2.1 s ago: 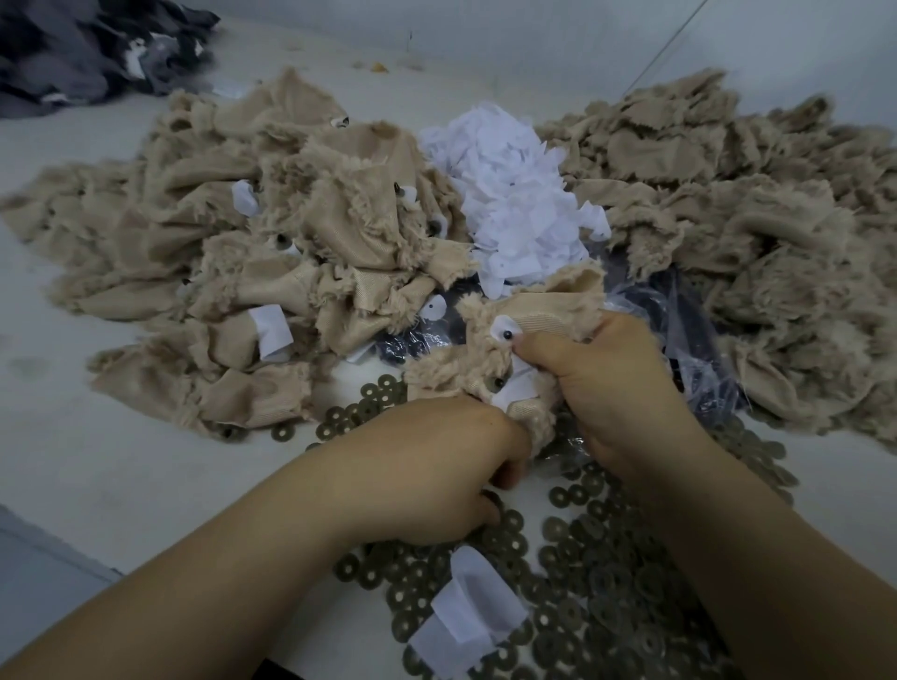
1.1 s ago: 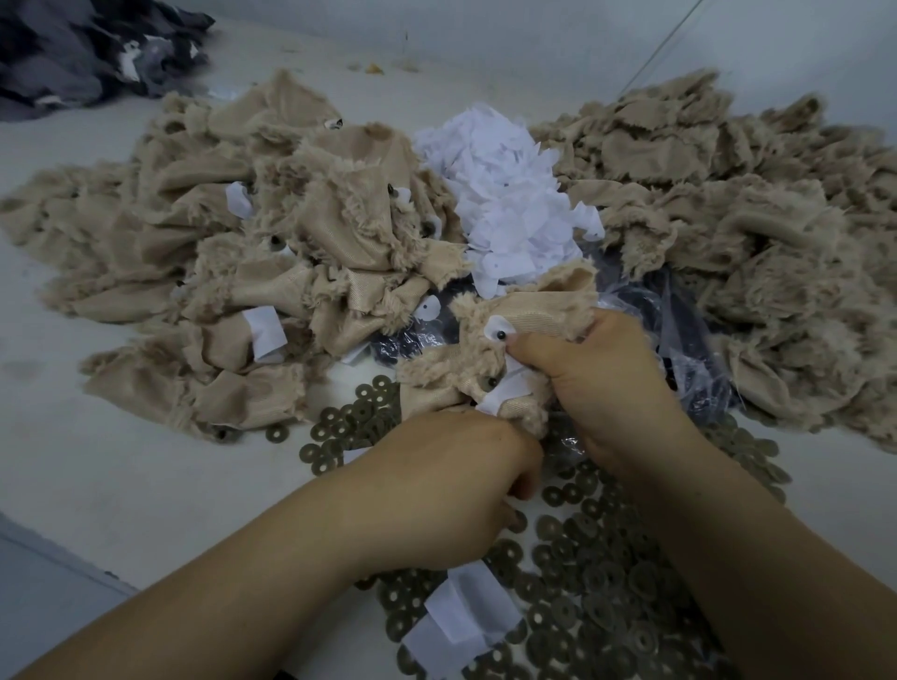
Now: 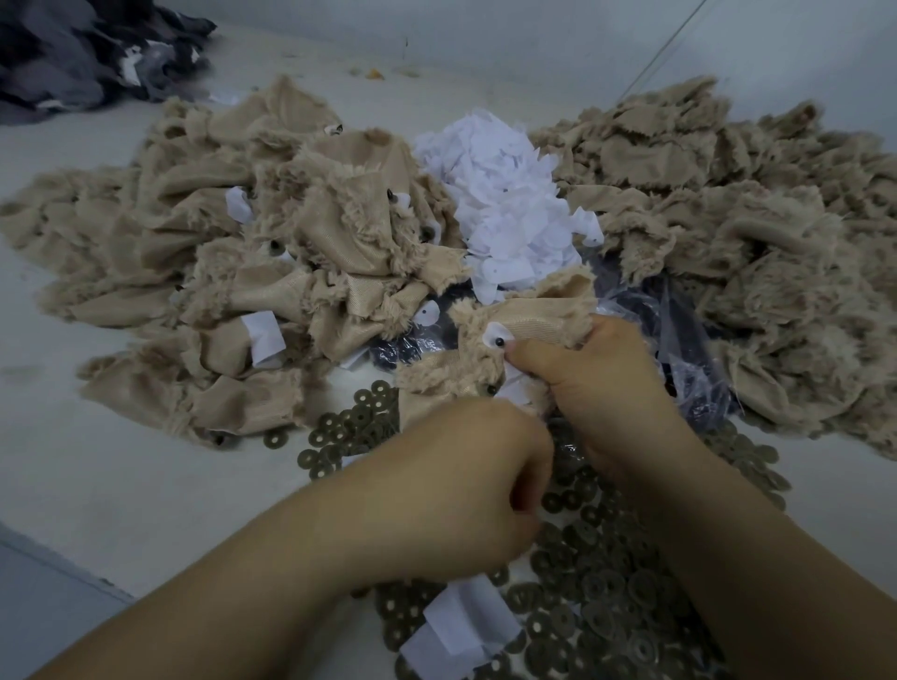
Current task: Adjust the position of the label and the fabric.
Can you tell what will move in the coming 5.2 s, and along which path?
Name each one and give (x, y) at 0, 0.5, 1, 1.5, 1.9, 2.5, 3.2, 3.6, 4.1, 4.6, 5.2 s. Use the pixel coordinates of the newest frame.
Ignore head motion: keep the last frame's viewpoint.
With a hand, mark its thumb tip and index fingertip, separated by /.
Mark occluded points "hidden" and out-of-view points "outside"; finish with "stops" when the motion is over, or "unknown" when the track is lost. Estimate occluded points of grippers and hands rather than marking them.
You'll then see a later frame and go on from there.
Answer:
tan furry fabric piece with white label: (498, 358) (517, 362) (508, 372) (508, 369) (513, 372) (514, 368) (515, 374) (517, 372) (502, 343) (461, 334) (354, 211)
small dark washer: hidden hidden (494, 344) hidden hidden hidden hidden (502, 345) (515, 304) (422, 217) (335, 137)
left hand: (524, 499)/(517, 508) (479, 332)/(481, 346) (493, 353)/(485, 338) (492, 352)/(492, 331) (502, 350)/(494, 347) (495, 344)/(500, 329) (486, 351)/(494, 352) (495, 348)/(501, 339) (483, 311)/(484, 281) (525, 317)/(527, 250) (388, 261)/(389, 247)
right hand: (504, 346)/(506, 338) (498, 341)/(497, 333) (494, 345)/(494, 337) (499, 332)/(490, 327) (503, 335)/(493, 327) (506, 332)/(492, 324) (499, 339)/(485, 331) (509, 329)/(498, 319) (546, 302)/(512, 287) (478, 349)/(463, 302) (523, 328)/(498, 308)

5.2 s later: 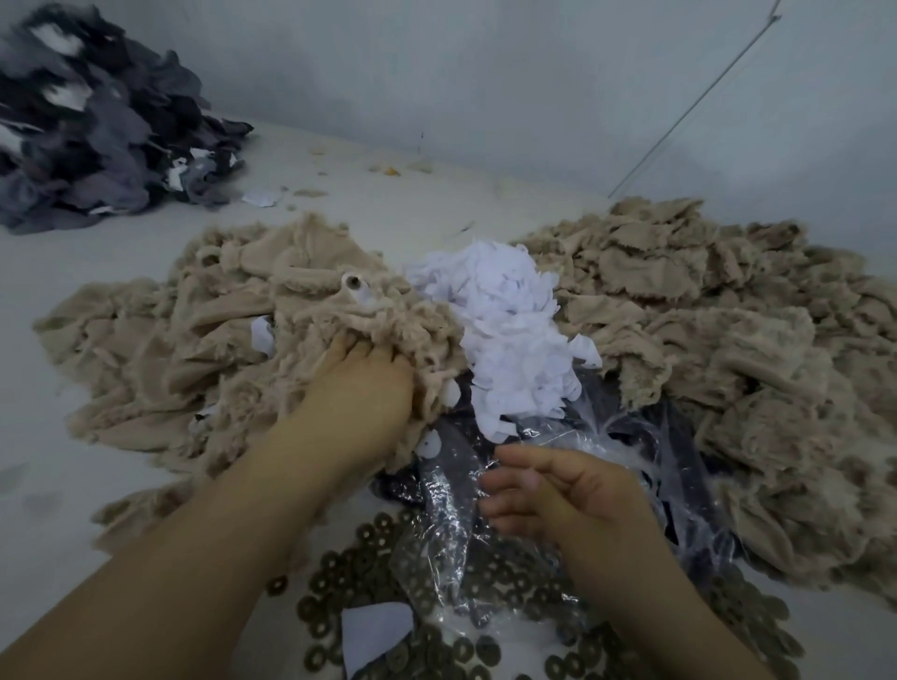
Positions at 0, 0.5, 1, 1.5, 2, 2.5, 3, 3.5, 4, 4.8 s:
tan furry fabric piece with white label: (367, 344) (364, 363) stops
tan furry fabric piece: (617, 351) (617, 351) (617, 351) (599, 394) (566, 412) (558, 477) (548, 484) (540, 500) (532, 494) (546, 513)
left hand: (396, 391)/(399, 371) (492, 407)/(493, 411) (535, 436)/(525, 441) (574, 441)/(562, 369) (535, 420)/(548, 402) (573, 443)/(537, 428) (562, 425)/(529, 408) (571, 473)/(542, 427) (524, 403)/(504, 440) (527, 409)/(503, 458)
right hand: (524, 474)/(500, 456) (544, 457)/(533, 426) (591, 402)/(619, 371) (572, 425)/(544, 425) (584, 402)/(528, 432) (582, 422)/(534, 420) (580, 415)/(530, 420) (597, 412)/(536, 427) (577, 419)/(520, 418) (544, 444)/(501, 436)

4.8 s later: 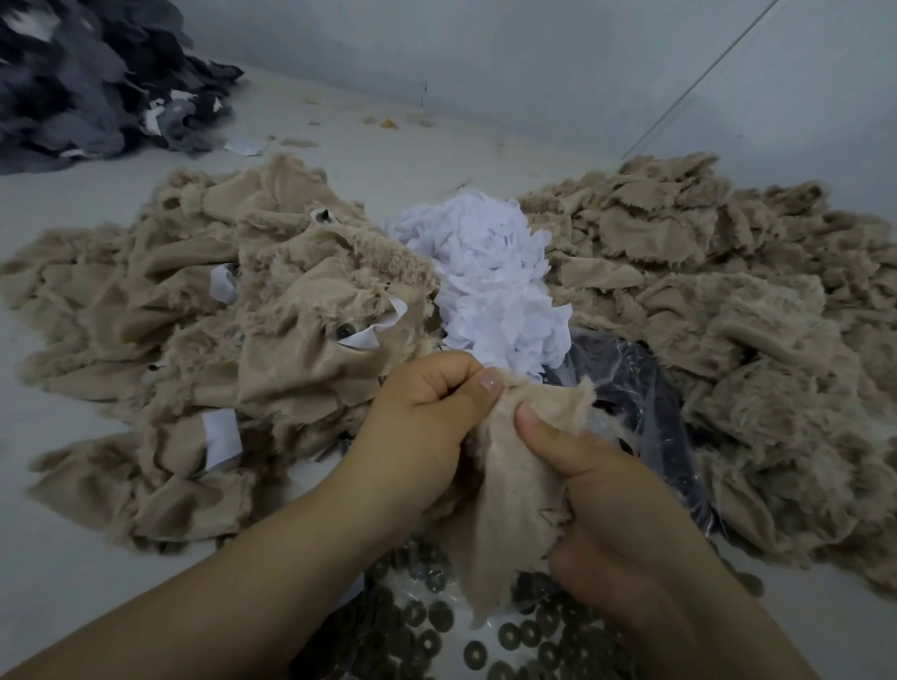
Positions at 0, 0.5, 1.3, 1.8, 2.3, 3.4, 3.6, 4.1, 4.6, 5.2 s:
tan furry fabric piece: (507, 480) (515, 482) (522, 486) (516, 488) (523, 482) (525, 484) (523, 489) (523, 477) (525, 486) (525, 488)
left hand: (493, 369)/(464, 420) (497, 373)/(478, 429) (509, 396)/(493, 436) (490, 382)/(463, 436) (494, 377)/(485, 429) (483, 383)/(470, 428) (476, 387)/(466, 431) (483, 373)/(468, 416) (494, 373)/(469, 436) (490, 387)/(478, 441)
right hand: (508, 407)/(465, 398) (510, 410)/(460, 408) (511, 406)/(466, 418) (514, 411)/(467, 416) (522, 399)/(473, 403) (513, 407)/(463, 399) (511, 411)/(462, 407) (520, 398)/(469, 395) (507, 409)/(475, 413) (516, 409)/(488, 406)

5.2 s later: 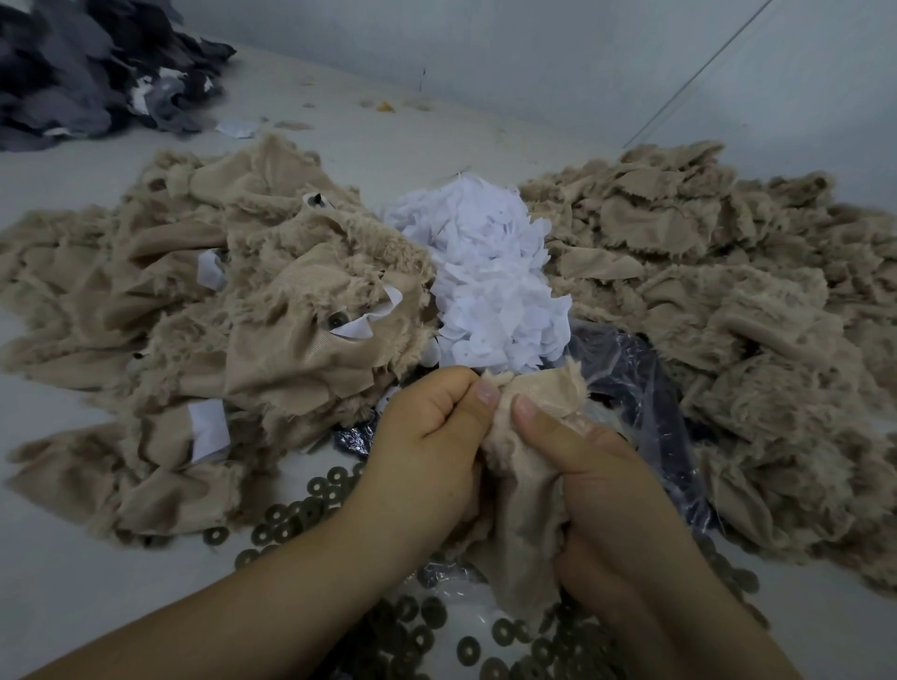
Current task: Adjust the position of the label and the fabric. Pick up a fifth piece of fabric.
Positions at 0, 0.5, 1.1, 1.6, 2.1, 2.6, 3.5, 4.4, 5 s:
left hand: (487, 380)/(474, 435) (502, 374)/(479, 440) (484, 370)/(459, 434) (482, 365)/(459, 430) (496, 363)/(471, 422) (492, 366)/(465, 428) (497, 390)/(495, 436) (497, 394)/(497, 437) (497, 398)/(494, 440)
right hand: (514, 402)/(485, 398) (504, 414)/(468, 407) (502, 410)/(459, 407) (505, 413)/(462, 406) (508, 407)/(460, 398) (507, 419)/(465, 398) (626, 394)/(613, 389) (627, 431)/(614, 426) (614, 439)/(611, 427)

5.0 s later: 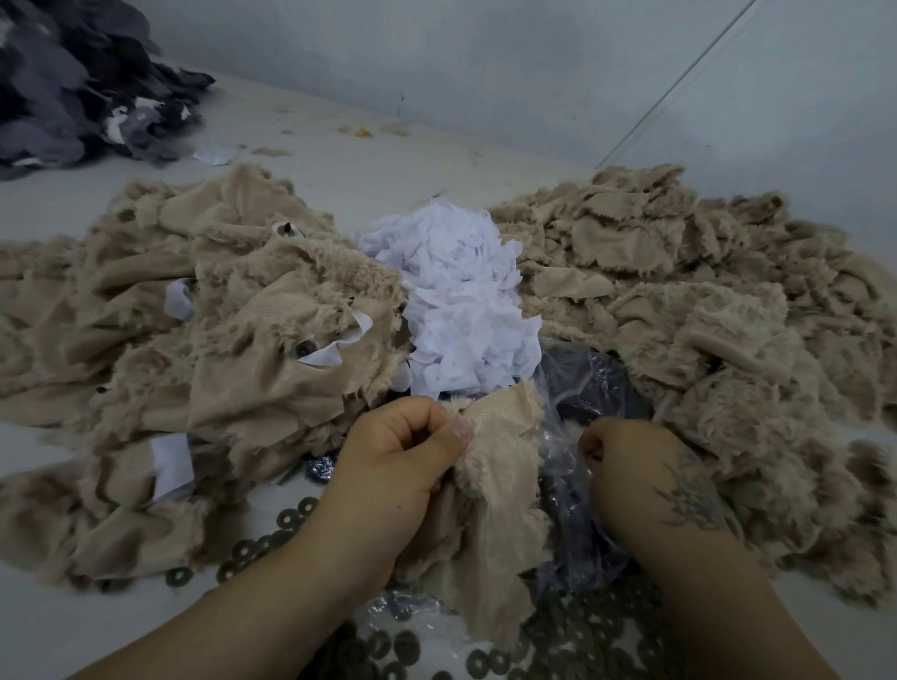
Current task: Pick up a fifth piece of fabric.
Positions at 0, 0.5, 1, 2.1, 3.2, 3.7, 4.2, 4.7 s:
tan furry fabric piece: (485, 508) (489, 502) (493, 502) (493, 508) (495, 502) (503, 487) (503, 468) (500, 464)
black plastic toy eye: hidden hidden hidden hidden (477, 446) (537, 400) (525, 402) (521, 408)
left hand: (465, 423)/(460, 466) (474, 417)/(461, 455) (479, 427)/(473, 454) (480, 429)/(475, 464) (463, 429)/(455, 415) (433, 456)/(425, 466) unknown
right hand: (589, 457)/(586, 444) (527, 434)/(518, 413) (502, 438)/(503, 466) (494, 431)/(478, 418) (486, 434)/(500, 394) (537, 405)/(528, 386) (528, 402)/(522, 387) (524, 405)/(520, 395)

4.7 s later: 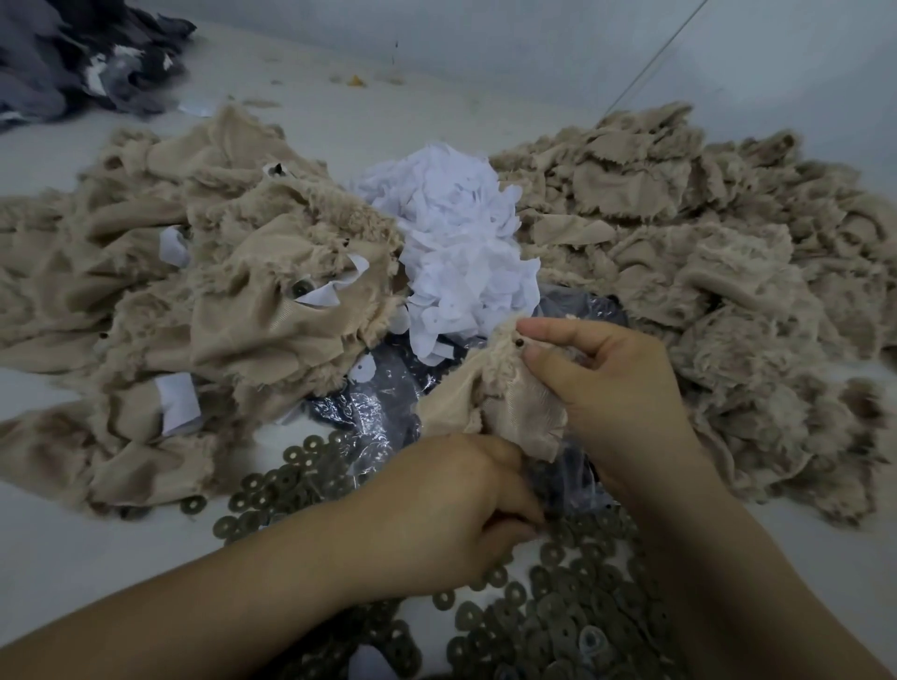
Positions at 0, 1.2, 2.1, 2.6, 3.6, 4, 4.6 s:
tan furry fabric piece: (498, 397) (484, 397) (501, 404) (502, 405) (507, 402) (505, 405) (475, 398)
black plastic toy eye: (519, 342) (509, 350) (491, 361) (480, 367) hidden hidden hidden
left hand: (521, 490)/(537, 491) (487, 535)/(496, 526) (478, 373)/(492, 339) (490, 382)/(484, 362) (497, 367)/(499, 342) (498, 378)/(474, 365) (453, 312)/(449, 352)
right hand: (521, 341)/(517, 328) (512, 351)/(505, 335) (497, 369)/(485, 343) (491, 365)/(482, 351) (503, 341)/(498, 313) (516, 345)/(520, 321) (503, 329)/(486, 346)

